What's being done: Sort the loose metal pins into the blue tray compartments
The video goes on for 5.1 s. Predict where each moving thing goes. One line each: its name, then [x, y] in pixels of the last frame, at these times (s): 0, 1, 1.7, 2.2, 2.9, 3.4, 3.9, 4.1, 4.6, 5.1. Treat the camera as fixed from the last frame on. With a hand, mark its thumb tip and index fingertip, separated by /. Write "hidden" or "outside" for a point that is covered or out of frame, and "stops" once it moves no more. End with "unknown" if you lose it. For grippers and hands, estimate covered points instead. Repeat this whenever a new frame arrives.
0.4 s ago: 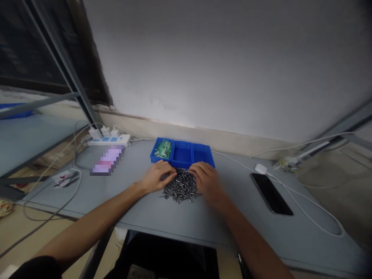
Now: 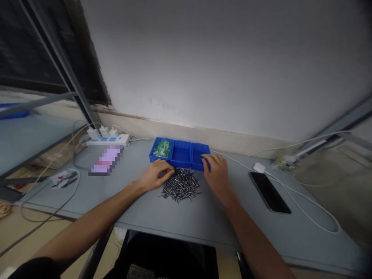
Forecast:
small metal pin: hidden hidden hidden [176, 179] [177, 177] [178, 174] [180, 175] [178, 177] [177, 175] [179, 172]
left hand: [174, 172]/[173, 173] [174, 172]/[174, 174] [176, 177]/[178, 174] [178, 183]/[173, 187] [176, 180]/[175, 183] [176, 176]/[174, 179] [175, 176]/[173, 179] [176, 178]/[176, 180] [176, 177]/[176, 178] [175, 174]/[175, 175]
right hand: [204, 158]/[201, 155] [189, 178]/[187, 180] [184, 175]/[182, 177] [178, 180]/[177, 181] [180, 177]/[177, 177] [183, 173]/[181, 176] [185, 173]/[183, 178] [180, 176]/[179, 179] [181, 174]/[179, 177] [184, 171]/[183, 176]

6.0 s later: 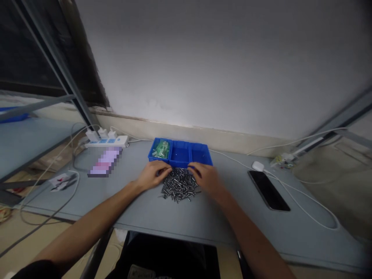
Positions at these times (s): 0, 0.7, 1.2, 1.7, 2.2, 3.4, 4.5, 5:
left hand: [171, 170]/[172, 171] [171, 171]/[173, 171] [173, 175]/[175, 175] [175, 178]/[176, 178] [175, 177]/[178, 175] [174, 174]/[175, 174] [175, 177]/[176, 176] [171, 168]/[171, 168]
right hand: [188, 167]/[187, 166] [180, 185]/[183, 186] [180, 178]/[179, 180] [179, 176]/[177, 177] [180, 176]/[176, 176] [180, 174]/[178, 176] [179, 173]/[179, 178] [194, 150]/[194, 150]

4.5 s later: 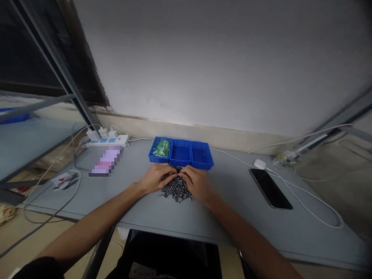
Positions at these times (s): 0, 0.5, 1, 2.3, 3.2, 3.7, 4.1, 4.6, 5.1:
small metal pin: [181, 150] [181, 150] hidden [173, 165] [175, 167] [197, 150] hidden hidden hidden
left hand: [176, 176]/[177, 175] [172, 167]/[172, 167] stops
right hand: [180, 172]/[180, 177] [195, 149]/[195, 148] [176, 151]/[175, 147] [176, 166]/[173, 167] [177, 166]/[178, 171] [200, 152]/[197, 150] [172, 179]/[173, 180] [163, 198]/[166, 197] [168, 183]/[170, 185]

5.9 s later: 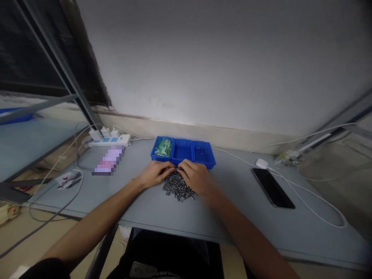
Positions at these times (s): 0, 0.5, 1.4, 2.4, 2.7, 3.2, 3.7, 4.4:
small metal pin: [176, 169] [176, 169] [177, 170] [176, 170] [176, 170] [176, 170] [176, 169] [185, 153]
right hand: [178, 169]/[179, 170] [178, 169]/[179, 170] [176, 172]/[179, 171] [176, 171]/[178, 170] [176, 171]/[178, 170] [175, 172]/[178, 171] [176, 171]/[179, 174] [187, 155]/[188, 149]

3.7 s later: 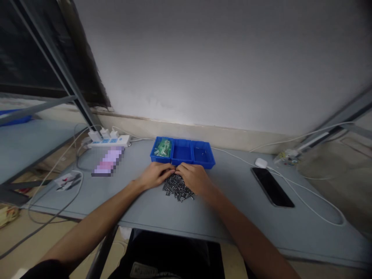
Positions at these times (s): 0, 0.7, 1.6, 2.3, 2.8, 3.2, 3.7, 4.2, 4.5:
small metal pin: [176, 170] [184, 153] hidden hidden hidden hidden hidden hidden hidden
small metal pin: hidden hidden hidden [175, 170] [176, 170] [176, 167] [176, 168] [175, 169] [180, 165]
right hand: [176, 171]/[179, 174] [186, 155]/[188, 149] [185, 173]/[185, 173] [179, 171]/[174, 172] [177, 169]/[178, 171] [179, 166]/[180, 169] [180, 167]/[180, 172] [177, 167]/[178, 172] [188, 163]/[182, 166]

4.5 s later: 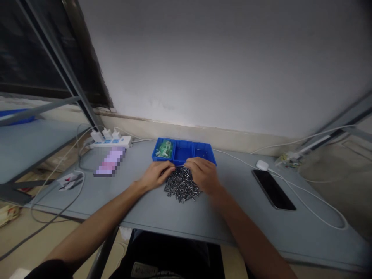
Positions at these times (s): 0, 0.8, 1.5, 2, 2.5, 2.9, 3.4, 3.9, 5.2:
right hand: [190, 164]/[184, 167] [178, 177]/[178, 176] [181, 169]/[176, 171] [180, 168]/[175, 169] [178, 169]/[177, 169] [178, 170]/[178, 172] [179, 170]/[178, 172] [185, 166]/[178, 168] [178, 176]/[178, 177]

